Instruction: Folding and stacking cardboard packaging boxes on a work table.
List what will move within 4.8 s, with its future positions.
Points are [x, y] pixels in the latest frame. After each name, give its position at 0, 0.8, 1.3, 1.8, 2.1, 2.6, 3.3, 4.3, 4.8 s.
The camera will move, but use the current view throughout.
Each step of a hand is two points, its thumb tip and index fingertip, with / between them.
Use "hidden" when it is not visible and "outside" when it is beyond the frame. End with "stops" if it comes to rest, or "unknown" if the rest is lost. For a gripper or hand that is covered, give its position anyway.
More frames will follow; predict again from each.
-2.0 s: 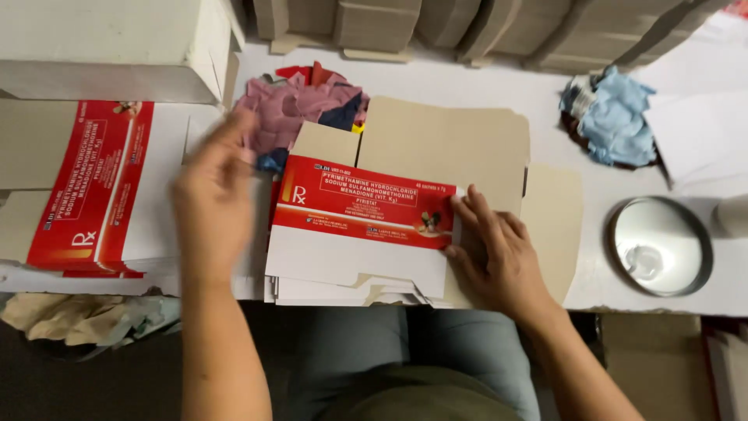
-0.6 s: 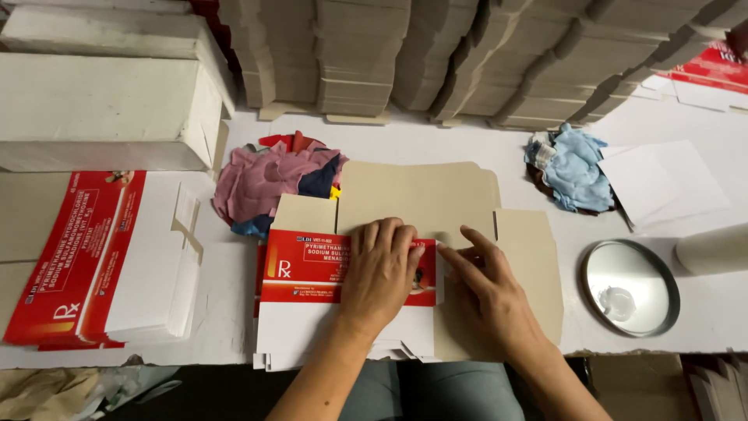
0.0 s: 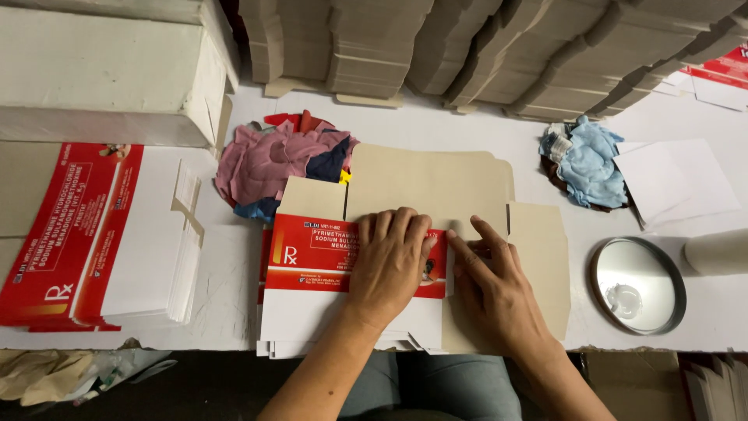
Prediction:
pink multicolored cloth pad: [283, 164] [283, 164] [283, 164] [283, 164] [283, 164] [283, 164] [283, 164] [288, 164] [345, 136]
left hand: [436, 238]/[425, 223] [436, 239]/[426, 227] [436, 238]/[426, 227] [436, 239]/[425, 228] [433, 239]/[424, 231] [428, 241]/[422, 236] [427, 236]/[423, 230] [353, 167]/[346, 128] [405, 177]/[424, 134]
right hand: [462, 273]/[450, 235] [460, 336]/[455, 299] [457, 276]/[454, 234] [458, 339]/[455, 297] [504, 327]/[514, 282] [470, 282]/[489, 222] [455, 271]/[475, 218] [463, 272]/[480, 223] [466, 273]/[485, 224]

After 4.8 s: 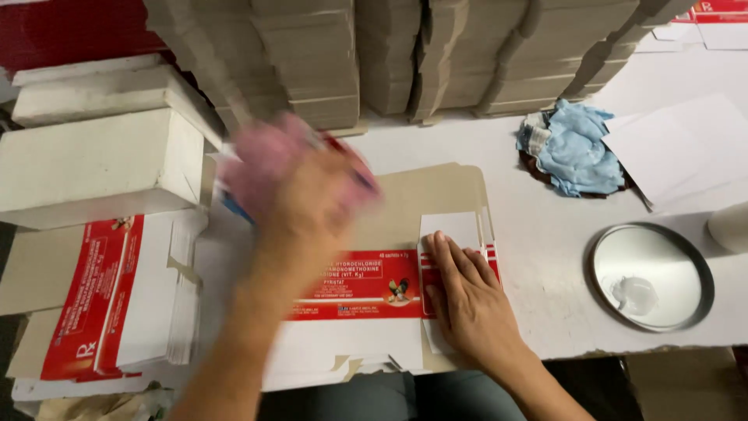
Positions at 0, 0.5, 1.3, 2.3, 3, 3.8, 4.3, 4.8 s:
stack of flat red-and-white cartons: [374, 278] [372, 272] [369, 284] [368, 280] [372, 297] [421, 299] [429, 271] [439, 272]
pink multicolored cloth pad: [292, 173] [354, 276] [260, 181] stops
light blue cloth pad: [570, 149] [570, 149] [570, 149] [551, 138] [559, 138] stops
left hand: [346, 202]/[350, 161] [409, 296]/[410, 268] [369, 268]/[376, 220] [427, 307]/[414, 252] [272, 313]/[229, 273] [293, 345]/[276, 305] [304, 314]/[262, 258] [302, 323]/[281, 268]
right hand: [432, 283]/[437, 232] [441, 286]/[443, 231] [435, 286]/[441, 236] [540, 180]/[562, 157] [452, 279]/[498, 211] [505, 307]/[536, 240] [516, 301]/[522, 273] [508, 294]/[510, 280]

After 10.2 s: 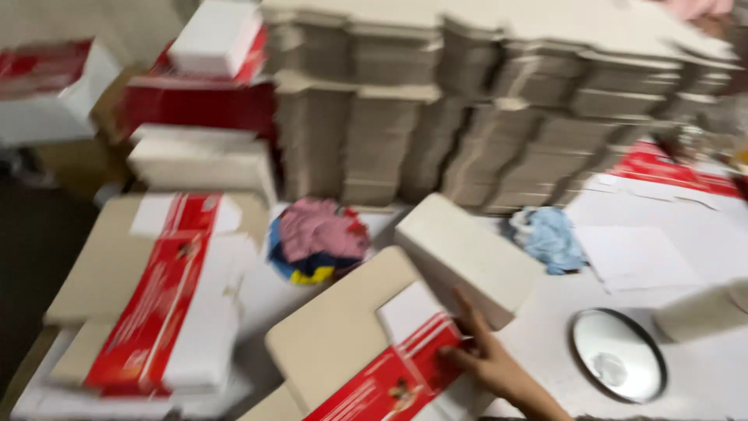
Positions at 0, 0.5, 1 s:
stack of flat red-and-white cartons: [362, 363] [325, 308] [158, 277]
right hand: [443, 357]/[457, 292] [389, 245]/[397, 169] [191, 187]/[169, 119]

